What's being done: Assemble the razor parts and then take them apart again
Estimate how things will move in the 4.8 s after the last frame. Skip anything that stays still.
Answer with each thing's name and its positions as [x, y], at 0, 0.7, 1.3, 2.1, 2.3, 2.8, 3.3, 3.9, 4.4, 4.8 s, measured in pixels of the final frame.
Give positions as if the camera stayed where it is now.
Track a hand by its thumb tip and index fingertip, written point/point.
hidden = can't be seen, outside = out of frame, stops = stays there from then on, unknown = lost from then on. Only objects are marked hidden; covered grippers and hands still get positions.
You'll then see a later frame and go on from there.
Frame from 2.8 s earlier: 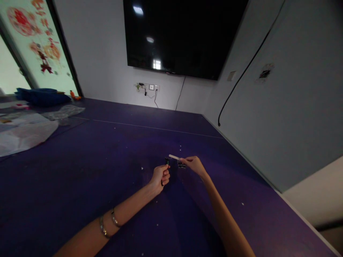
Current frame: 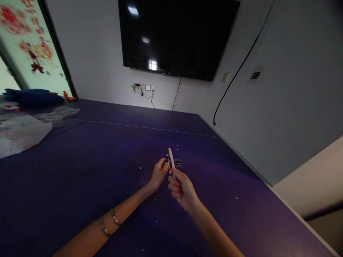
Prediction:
black and silver razor handle: [166, 161] [167, 160] [163, 156] [159, 150] [160, 152] [163, 154] stops
slim white stick-shaped tool: [173, 163] [174, 164] [170, 174] [178, 166] [178, 175] [174, 176] stops
left hand: [170, 163]/[170, 163] [170, 163]/[170, 163] [166, 158]/[167, 159] [163, 153]/[163, 152] [164, 154]/[164, 153] [166, 156]/[167, 156] stops
right hand: [172, 171]/[171, 176] [173, 173]/[171, 177] [172, 176]/[169, 180] [180, 169]/[181, 174] [178, 172]/[179, 176] [175, 170]/[176, 172] [181, 163]/[180, 162] [181, 162]/[179, 162] [180, 159]/[178, 157] [178, 159]/[175, 156]

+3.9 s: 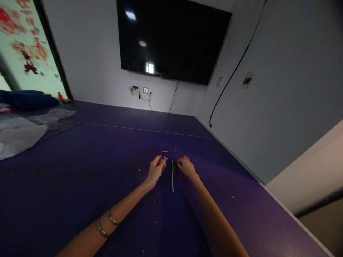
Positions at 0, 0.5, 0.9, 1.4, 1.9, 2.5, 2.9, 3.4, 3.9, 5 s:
black and silver razor handle: [162, 157] [162, 158] [162, 158] [168, 165] [168, 165] [168, 164] [168, 164] [163, 159] [166, 162] [168, 172]
razor blade cartridge: hidden [175, 158] [173, 158] [171, 155] [170, 156] [169, 156] [169, 156] [165, 148] [166, 149] [169, 162]
left hand: [166, 160]/[166, 160] [165, 161]/[166, 160] [163, 159]/[165, 158] [173, 168]/[170, 167] [172, 168]/[169, 167] [172, 167]/[168, 166] [173, 167]/[168, 166] [166, 156]/[167, 155] [165, 157]/[165, 155] [159, 159]/[161, 157]
right hand: [179, 164]/[177, 164] [178, 161]/[176, 159] [176, 161]/[173, 157] [177, 157]/[171, 153] [176, 158]/[169, 153] [177, 157]/[169, 149] [178, 157]/[169, 149] [174, 157]/[172, 159] [166, 164]/[166, 171] [176, 165]/[178, 166]

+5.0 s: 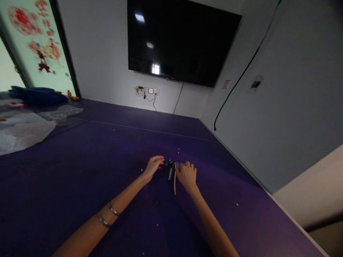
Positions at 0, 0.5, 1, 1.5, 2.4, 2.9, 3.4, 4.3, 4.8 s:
razor blade cartridge: [166, 165] [166, 165] [166, 165] [166, 163] [167, 160] [175, 163] [179, 165] stops
left hand: [162, 160]/[164, 158] [165, 170]/[166, 169] [168, 168]/[167, 168] [167, 167]/[166, 163] [164, 159]/[166, 161] [173, 164]/[174, 166] [175, 165]/[176, 168] [173, 174]/[169, 175] [173, 174]/[170, 176]
right hand: [179, 167]/[181, 169] [191, 171]/[191, 167] [191, 171]/[191, 168] unknown

